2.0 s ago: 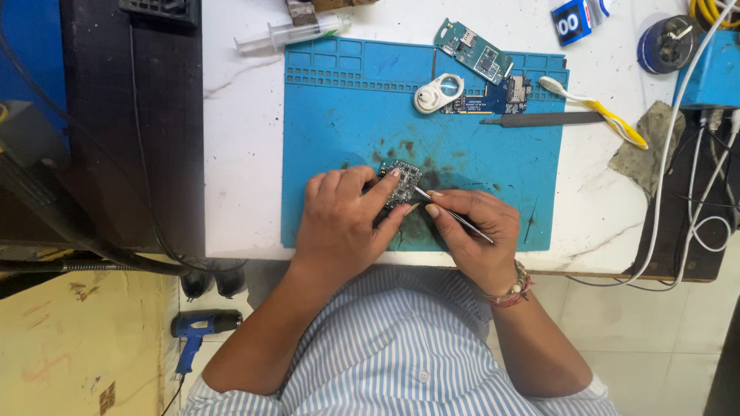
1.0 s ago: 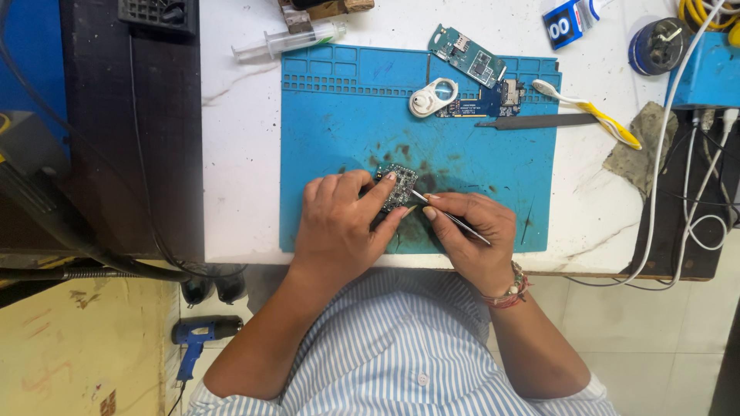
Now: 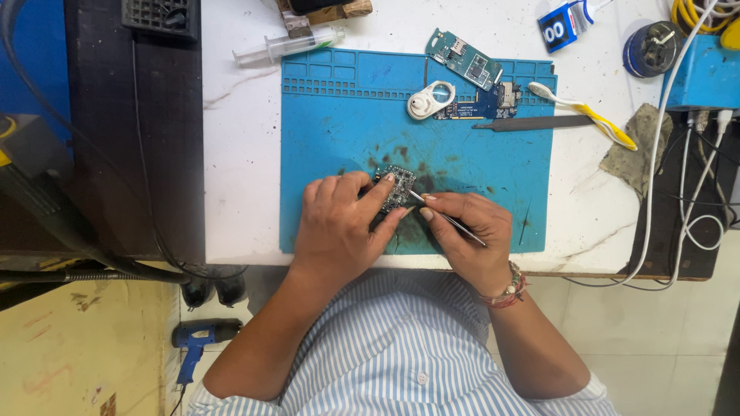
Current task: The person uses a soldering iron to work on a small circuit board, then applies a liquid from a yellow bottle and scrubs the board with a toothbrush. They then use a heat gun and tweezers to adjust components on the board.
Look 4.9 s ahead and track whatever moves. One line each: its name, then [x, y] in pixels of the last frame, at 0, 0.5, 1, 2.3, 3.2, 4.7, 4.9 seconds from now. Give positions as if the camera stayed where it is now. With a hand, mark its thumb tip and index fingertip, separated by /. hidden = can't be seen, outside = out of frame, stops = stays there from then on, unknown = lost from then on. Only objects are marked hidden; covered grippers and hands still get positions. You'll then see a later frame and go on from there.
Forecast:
metal tweezers: [450, 218] [448, 217] [447, 217] [450, 212] [451, 211] [516, 143] [516, 143]
left hand: [402, 214]/[388, 178] [401, 212]/[389, 178] [401, 212]/[389, 176] [400, 223]/[382, 143] [400, 223]/[381, 141] [404, 222]/[385, 149] [404, 223]/[386, 151]

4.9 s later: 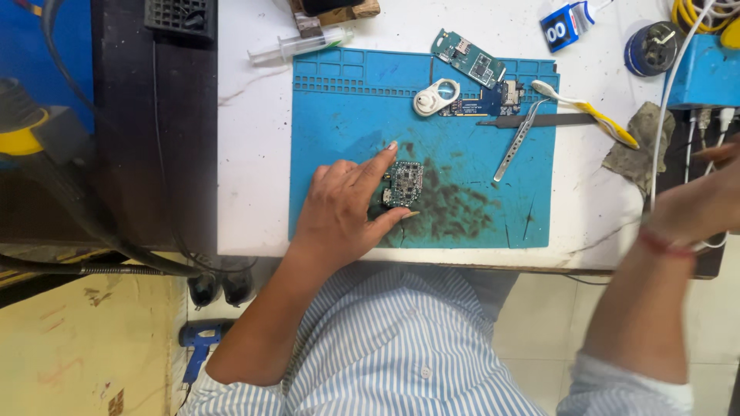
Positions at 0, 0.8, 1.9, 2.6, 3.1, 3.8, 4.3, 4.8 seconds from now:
green soldering iron: hidden [481, 219] [481, 217] [482, 216] [481, 215] [604, 240] [644, 206] [687, 168]

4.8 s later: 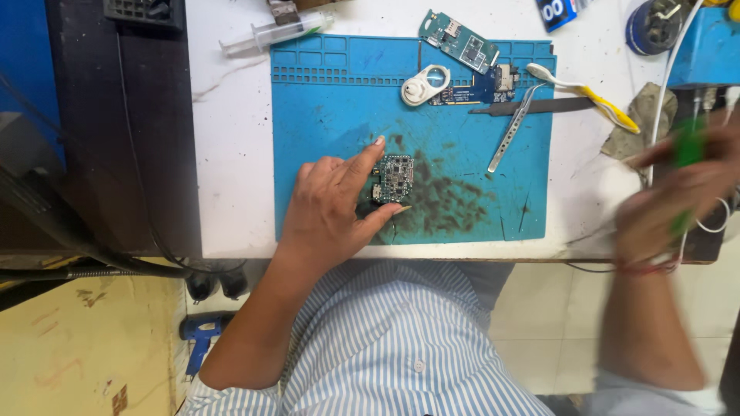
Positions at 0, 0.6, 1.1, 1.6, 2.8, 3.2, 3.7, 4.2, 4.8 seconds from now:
green soldering iron: [688, 164] [472, 217] [470, 217] [470, 217] [466, 216] [452, 223] [447, 221] stops
left hand: [398, 212]/[378, 139] [398, 214]/[379, 142] [399, 214]/[379, 143] [400, 215]/[379, 143] [407, 227]/[368, 143] [398, 217]/[373, 138] stops
right hand: [659, 157]/[662, 132] [452, 209]/[459, 201] [450, 208]/[457, 202] [451, 207]/[456, 201] [450, 207]/[457, 197] [436, 215]/[445, 205] [431, 218]/[439, 206] stops

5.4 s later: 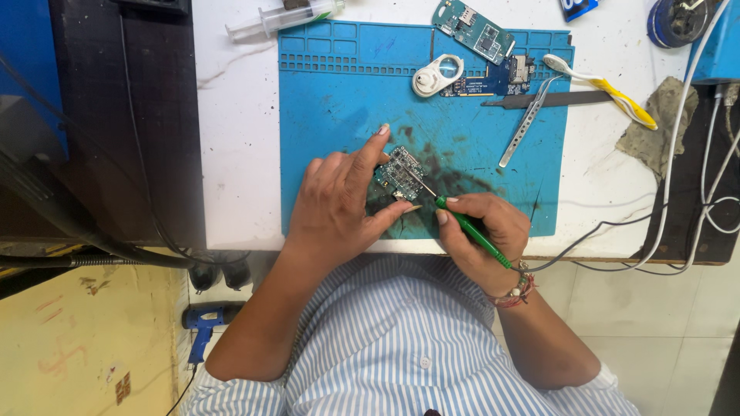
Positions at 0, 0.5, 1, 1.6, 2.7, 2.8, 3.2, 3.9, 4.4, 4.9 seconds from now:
green soldering iron: [458, 218] [459, 219] [496, 196] [494, 212] [472, 211] [471, 210] [470, 210] [484, 212] [486, 212] [481, 218]
left hand: [409, 211]/[382, 128] [408, 212]/[381, 128] [411, 211]/[382, 127] [409, 210]/[381, 127] [408, 207]/[382, 127] [408, 209]/[383, 127] [408, 209]/[382, 127] [403, 204]/[384, 127] [425, 220]/[381, 126] [394, 207]/[387, 126]
right hand: [444, 212]/[451, 204] [445, 212]/[453, 206] [477, 192]/[484, 185] [479, 206]/[485, 195] [455, 201]/[464, 195] [456, 201]/[463, 195] [455, 201]/[462, 194] [467, 201]/[474, 195] [474, 199]/[481, 195] [470, 204]/[477, 202]

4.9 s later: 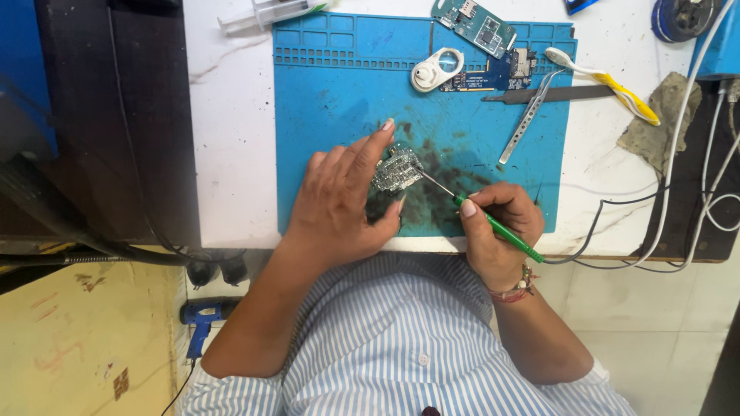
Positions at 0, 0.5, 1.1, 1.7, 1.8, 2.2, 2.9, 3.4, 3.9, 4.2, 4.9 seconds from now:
green soldering iron: [481, 215] [477, 214] [473, 214] [474, 214] [474, 213] [473, 214] [474, 213] [464, 220] stops
right hand: [469, 201]/[477, 199] [463, 199]/[470, 198] [460, 200]/[468, 199] [461, 200]/[468, 199] [460, 200]/[468, 199] [459, 200]/[467, 199] [460, 199]/[467, 198] [451, 204]/[461, 204] stops

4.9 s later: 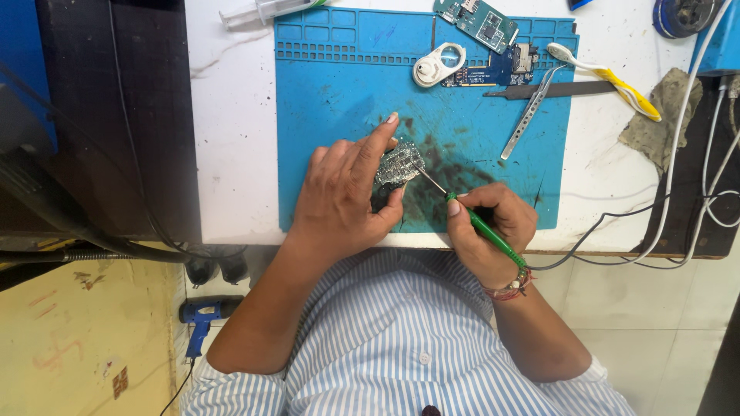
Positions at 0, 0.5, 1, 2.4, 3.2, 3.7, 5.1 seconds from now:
green soldering iron: [469, 215] [469, 215] [471, 215] [457, 222] [457, 221] [459, 217] [487, 203]
left hand: [398, 193]/[390, 114] [397, 194]/[389, 115] [398, 192]/[391, 114] [399, 191]/[391, 113] [398, 191]/[390, 114] [399, 191]/[390, 113] [396, 196]/[382, 136]
right hand: [456, 200]/[465, 202] [455, 199]/[464, 202] [456, 200]/[466, 203] [440, 209]/[455, 209] [441, 206]/[453, 206] [442, 204]/[455, 202] [471, 191]/[476, 188]

